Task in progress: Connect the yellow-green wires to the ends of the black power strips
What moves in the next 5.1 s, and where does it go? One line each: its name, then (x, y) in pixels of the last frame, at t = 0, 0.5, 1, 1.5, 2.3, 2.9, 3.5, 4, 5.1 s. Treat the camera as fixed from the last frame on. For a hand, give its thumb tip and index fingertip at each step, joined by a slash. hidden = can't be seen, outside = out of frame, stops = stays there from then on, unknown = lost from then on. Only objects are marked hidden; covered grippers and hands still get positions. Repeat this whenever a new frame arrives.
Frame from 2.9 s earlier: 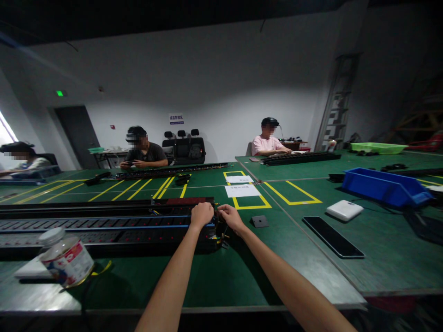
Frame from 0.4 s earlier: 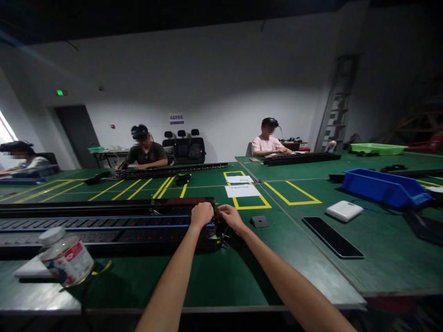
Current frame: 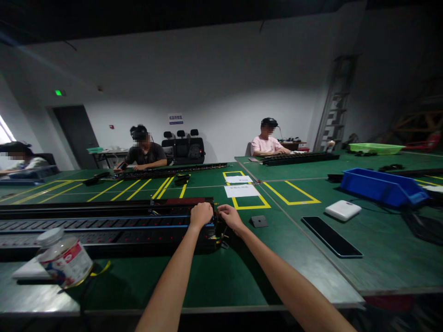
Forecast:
yellow-green wire: (218, 217) (223, 213) (228, 214) (228, 214) (227, 214) (226, 213) (228, 213) stops
right hand: (219, 214)/(217, 210) (226, 206)/(222, 206) (228, 203)/(228, 204) stops

